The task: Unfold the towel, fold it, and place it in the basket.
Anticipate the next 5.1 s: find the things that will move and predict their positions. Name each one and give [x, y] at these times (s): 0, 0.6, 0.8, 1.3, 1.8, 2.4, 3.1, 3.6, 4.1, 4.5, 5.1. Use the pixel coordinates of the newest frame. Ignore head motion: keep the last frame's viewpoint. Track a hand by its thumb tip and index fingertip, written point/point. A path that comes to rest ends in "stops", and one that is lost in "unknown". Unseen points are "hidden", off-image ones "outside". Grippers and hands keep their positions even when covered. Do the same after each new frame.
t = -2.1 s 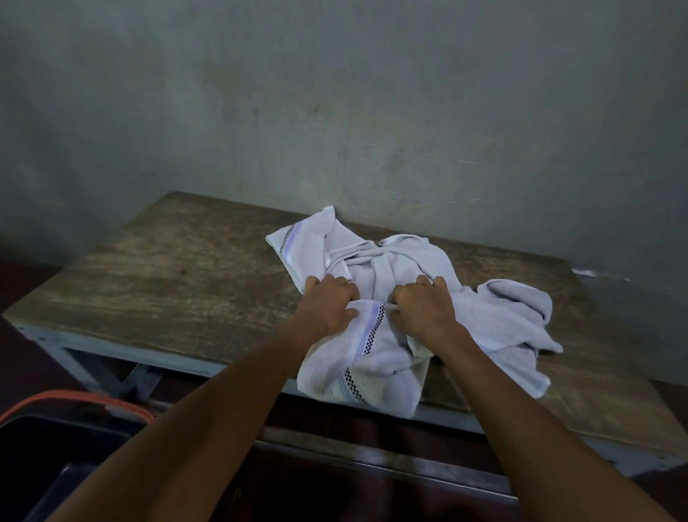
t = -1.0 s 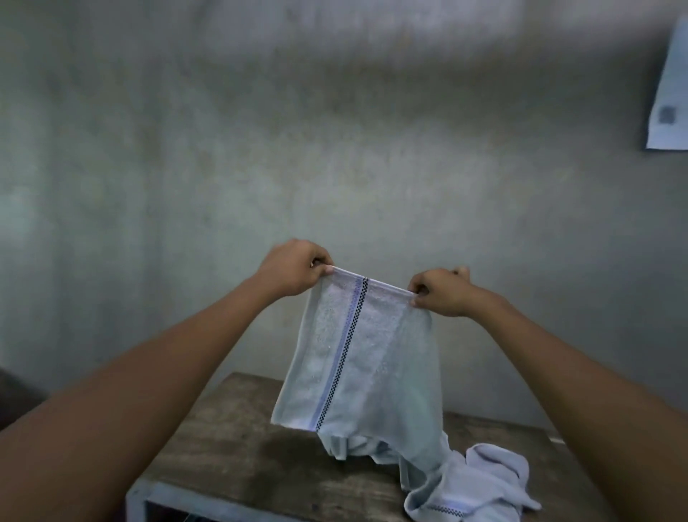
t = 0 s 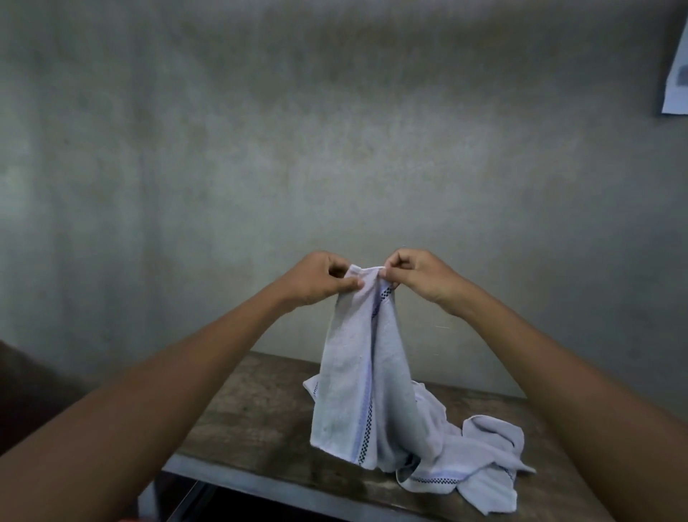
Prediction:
white towel with checkered stripe: [365, 377] [360, 378] [375, 372] [399, 332] [441, 358] [439, 381] [403, 282] [380, 315] [390, 324] [386, 308] [376, 291]
left hand: [362, 282]/[353, 288] [380, 279]/[372, 290] [371, 299]/[354, 310] [308, 262]/[310, 262] [390, 240]/[387, 234] [428, 300]/[424, 294] [312, 180]/[308, 183] [295, 158]/[298, 161] [308, 173]/[304, 177] [302, 185]/[293, 193] [312, 150]/[310, 151]
right hand: [380, 273]/[385, 275] [384, 274]/[383, 274] [406, 255]/[403, 256] [467, 225]/[470, 227] [474, 228]/[478, 232] [465, 245]/[471, 249] [506, 153]/[505, 156] [492, 159]/[493, 160] [493, 173]/[495, 175] [501, 178]/[506, 175] [492, 166]/[491, 162]

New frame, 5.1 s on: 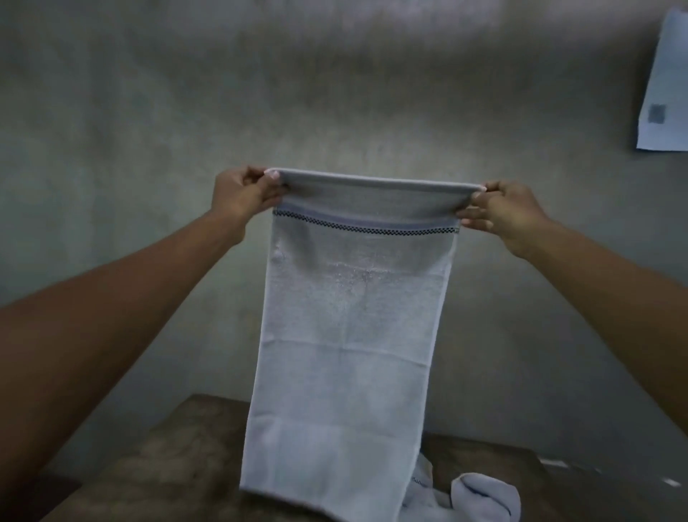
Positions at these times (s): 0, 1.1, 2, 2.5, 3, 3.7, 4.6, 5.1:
white towel with checkered stripe: [349, 339] outside outside [351, 517] [322, 374] [292, 444] outside outside
left hand: [275, 175]/[273, 176] outside [285, 478]/[283, 472] [271, 425]/[271, 427] [225, 306]/[219, 302] [209, 376]/[213, 372] outside [218, 518]/outside
right hand: [477, 197]/[477, 193] outside [415, 469]/[409, 464] [426, 420]/[431, 422] [430, 303]/[433, 306] [386, 362]/[383, 365] outside [368, 494]/[365, 497]

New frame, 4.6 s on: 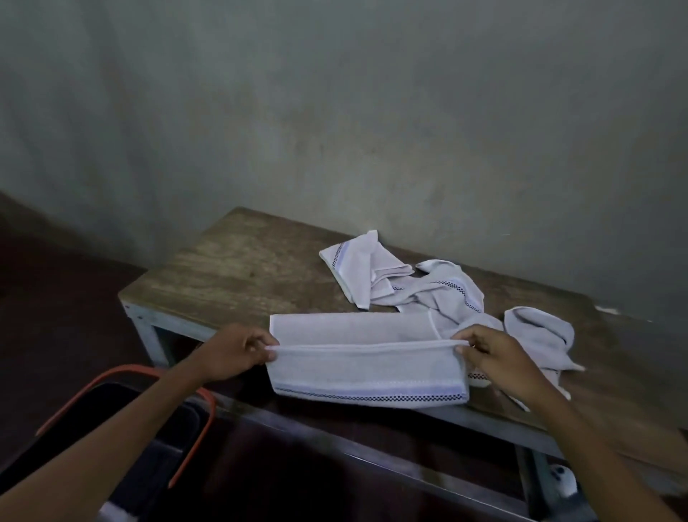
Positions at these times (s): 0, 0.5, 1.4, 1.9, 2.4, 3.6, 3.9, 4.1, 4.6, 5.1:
white towel with checkered stripe: [368, 358] [361, 348] [368, 255] [348, 185] [319, 259] [336, 324] [334, 329] [334, 328] [331, 333] [330, 335]
left hand: [275, 354]/[278, 351] [280, 309]/[280, 312] [267, 219]/[270, 215] [211, 108]/[218, 101] [228, 227]/[233, 226] [241, 335]/[248, 321] [244, 334]/[250, 325] [249, 336]/[249, 325] [252, 313]/[236, 328] [254, 324]/[236, 339]
right hand: [455, 345]/[450, 344] [422, 309]/[419, 311] [472, 229]/[466, 228] [476, 135]/[471, 130] [406, 226]/[402, 228] [409, 382]/[407, 367] [398, 388]/[397, 372] [395, 380]/[394, 367] [312, 295]/[312, 299] [283, 287]/[278, 285]

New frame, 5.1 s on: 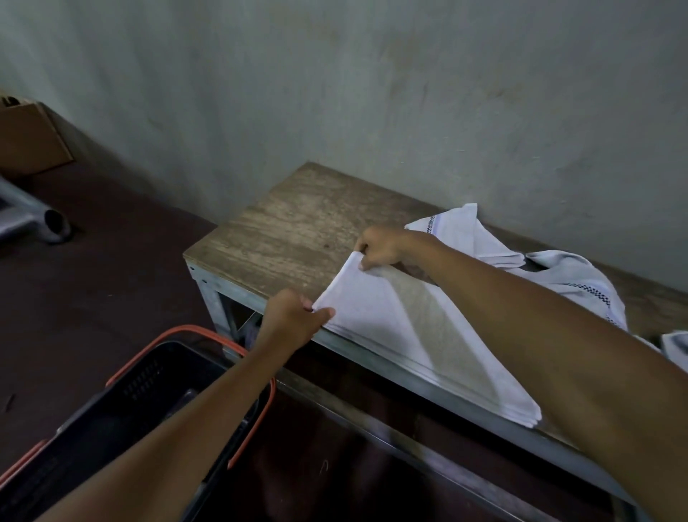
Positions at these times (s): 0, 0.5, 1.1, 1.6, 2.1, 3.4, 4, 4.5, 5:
white towel with checkered stripe: [419, 334] [446, 335] [481, 342] [482, 345] [488, 353] [478, 353] stops
left hand: [330, 309]/[308, 324] [384, 288]/[376, 280] [533, 396]/[548, 384] [535, 411]/[538, 395] [469, 362]/[459, 327] [431, 354]/[419, 345] [433, 366]/[418, 346] [437, 370]/[417, 339] [448, 357]/[423, 339]
right hand: [364, 266]/[357, 262] [428, 241]/[419, 235] [529, 314]/[526, 312] [521, 315]/[523, 318] [491, 325]/[491, 301] [461, 334]/[455, 301] [458, 334]/[461, 300] stops

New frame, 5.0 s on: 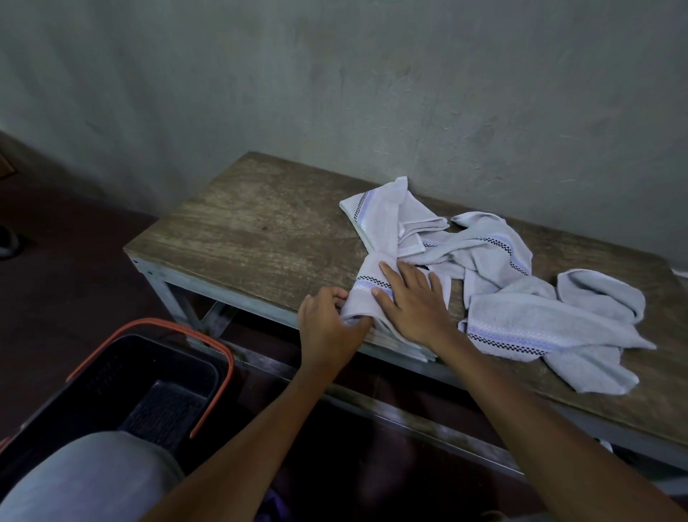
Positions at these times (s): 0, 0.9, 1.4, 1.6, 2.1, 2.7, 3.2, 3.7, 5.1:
left hand: [367, 310]/[346, 299] [356, 314]/[361, 276] [377, 296]/[383, 272] [372, 317]/[370, 297] [379, 321]/[363, 301] [366, 311]/[360, 289] [361, 351]/[362, 325] [380, 339]/[373, 339] [379, 316]/[369, 335]
right hand: [378, 289]/[385, 262] [382, 289]/[381, 261] [401, 312]/[402, 284] [405, 299]/[399, 273] [409, 299]/[409, 275] [404, 291]/[417, 263] [373, 298]/[376, 271] [375, 296]/[377, 272] [395, 280]/[381, 269]

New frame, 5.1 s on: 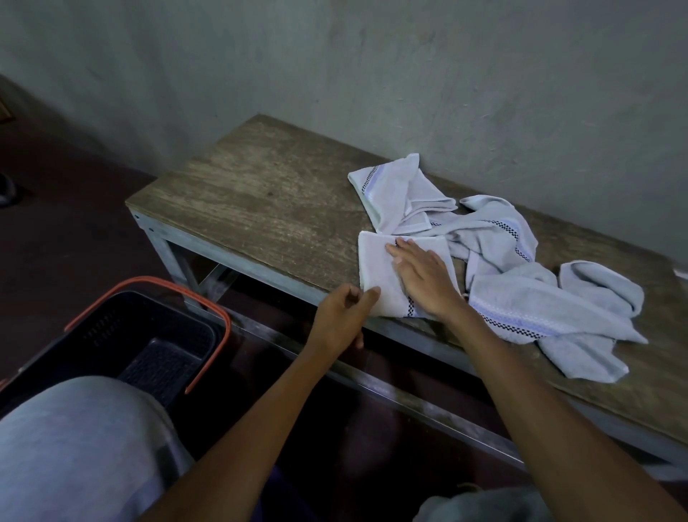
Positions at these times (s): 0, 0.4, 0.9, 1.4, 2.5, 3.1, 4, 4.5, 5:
white towel with checkered stripe: [404, 276] [402, 275] [400, 278] [402, 277] [236, 273] [18, 397] [108, 430] [100, 430] [107, 428]
left hand: [381, 288]/[369, 307] [379, 267]/[365, 256] [379, 265]/[359, 236] [376, 261]/[353, 245] [147, 248]/[138, 209] outside [48, 456]/[46, 460] [54, 440]/[14, 455] [87, 441]/[56, 449]
right hand: [399, 256]/[385, 244] [404, 267]/[404, 247] [422, 256]/[434, 240] [432, 263]/[449, 267] [301, 230]/[301, 229] [74, 332]/[79, 324] [128, 396]/[126, 394] [120, 396]/[124, 392] [104, 408]/[114, 378]

